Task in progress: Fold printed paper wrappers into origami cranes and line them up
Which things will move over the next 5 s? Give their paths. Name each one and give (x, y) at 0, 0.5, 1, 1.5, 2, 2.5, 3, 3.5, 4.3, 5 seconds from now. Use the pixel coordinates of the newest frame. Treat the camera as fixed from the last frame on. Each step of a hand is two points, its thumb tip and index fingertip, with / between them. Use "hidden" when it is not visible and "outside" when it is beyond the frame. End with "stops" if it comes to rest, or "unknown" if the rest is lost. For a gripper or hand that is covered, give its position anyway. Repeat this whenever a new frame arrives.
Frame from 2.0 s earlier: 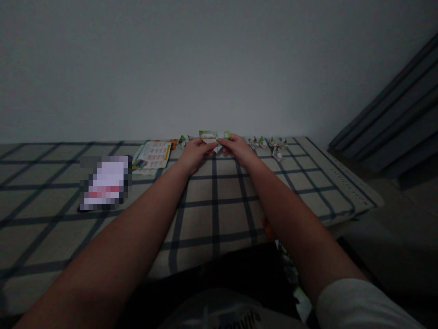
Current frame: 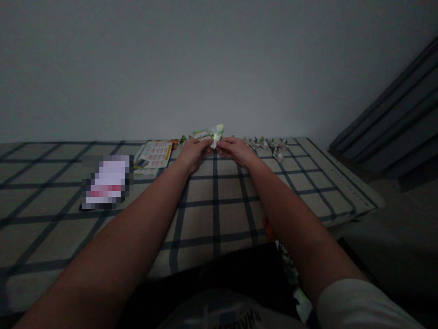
right hand: (215, 144)/(217, 147) (211, 147)/(217, 153) (214, 141)/(218, 147) (214, 143)/(219, 149) (217, 136)/(222, 143) (216, 139)/(223, 144) (217, 140)/(225, 146) (218, 134)/(225, 142) (217, 138)/(223, 146) (216, 142)/(221, 145)

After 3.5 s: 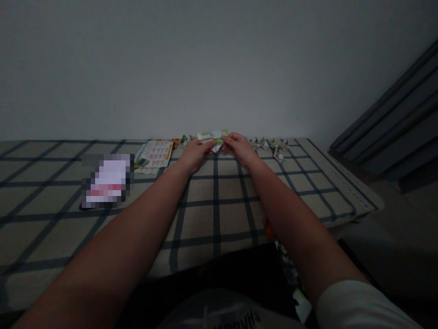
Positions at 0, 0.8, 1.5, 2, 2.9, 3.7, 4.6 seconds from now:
right hand: (219, 135)/(226, 142) (218, 138)/(224, 146) (217, 142)/(222, 145) (214, 146)/(219, 147) (215, 145)/(218, 142) (219, 139)/(221, 128) (217, 141)/(216, 138)

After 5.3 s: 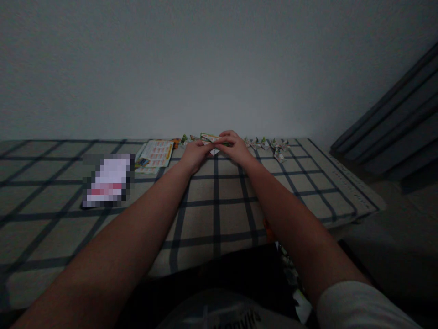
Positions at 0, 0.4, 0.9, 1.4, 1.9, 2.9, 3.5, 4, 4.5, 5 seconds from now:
left hand: (218, 145)/(215, 146) (216, 144)/(211, 146) (216, 137)/(216, 140) (217, 140)/(215, 139) (212, 134)/(214, 137) (221, 143)/(219, 141) (222, 143)/(219, 142) (220, 141)/(218, 142) (212, 134)/(214, 136) (205, 129)/(210, 132)
right hand: (215, 144)/(215, 144) (216, 142)/(213, 143) (217, 138)/(217, 138) (219, 137)/(221, 142) (219, 134)/(224, 142) (217, 140)/(220, 141) (218, 140)/(218, 140) (217, 141)/(217, 142) (217, 137)/(222, 143) (218, 135)/(219, 141)

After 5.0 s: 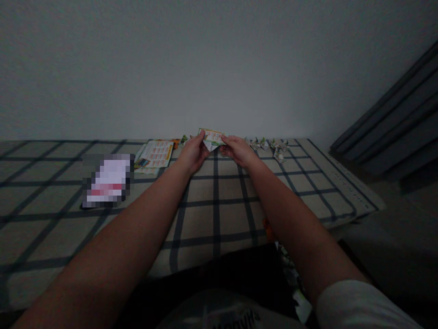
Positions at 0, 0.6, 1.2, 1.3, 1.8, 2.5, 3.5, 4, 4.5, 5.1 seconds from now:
green and white printed paper: (213, 138) (214, 135) (214, 135) (214, 134) (212, 137) (211, 137) (215, 138) (219, 150) (218, 145) (216, 144)
left hand: (205, 129)/(210, 132) (212, 135)/(211, 137) (210, 139)/(208, 138) (210, 139)/(208, 136) (201, 126)/(207, 128) (205, 134)/(207, 128) (214, 139)/(209, 136) (221, 150)/(219, 140) (219, 146)/(216, 140) (216, 143)/(211, 139)
right hand: (218, 135)/(219, 141) (221, 134)/(226, 143) (222, 135)/(223, 139) (221, 136)/(221, 137) (222, 142)/(221, 139) (218, 144)/(219, 142) (219, 139)/(219, 138) (220, 137)/(222, 130) (217, 140)/(220, 144) (217, 140)/(219, 145)

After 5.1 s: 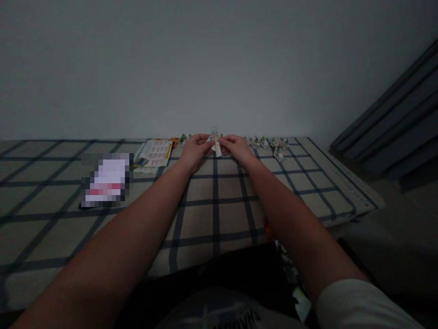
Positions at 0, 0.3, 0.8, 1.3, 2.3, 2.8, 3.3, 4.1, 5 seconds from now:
left hand: (216, 142)/(210, 138) (217, 143)/(211, 140) (219, 143)/(215, 141) (219, 141)/(213, 142) (215, 137)/(211, 140) (213, 134)/(211, 140) (221, 143)/(219, 148) (224, 149)/(222, 151) (218, 140)/(216, 140)

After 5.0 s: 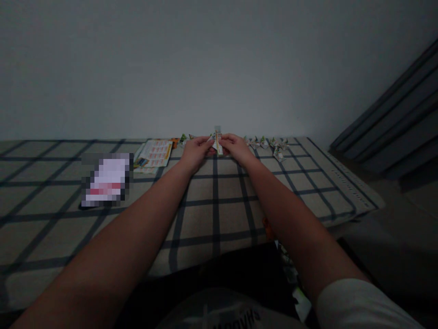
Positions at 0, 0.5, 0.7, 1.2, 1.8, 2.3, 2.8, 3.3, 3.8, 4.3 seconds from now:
left hand: (218, 140)/(216, 141) (215, 139)/(215, 137) (214, 139)/(215, 136) (214, 140)/(210, 132) (218, 140)/(214, 141) (214, 141)/(214, 133) (210, 142)/(211, 142) (218, 139)/(217, 143) (215, 136)/(215, 137) (216, 139)/(214, 139)

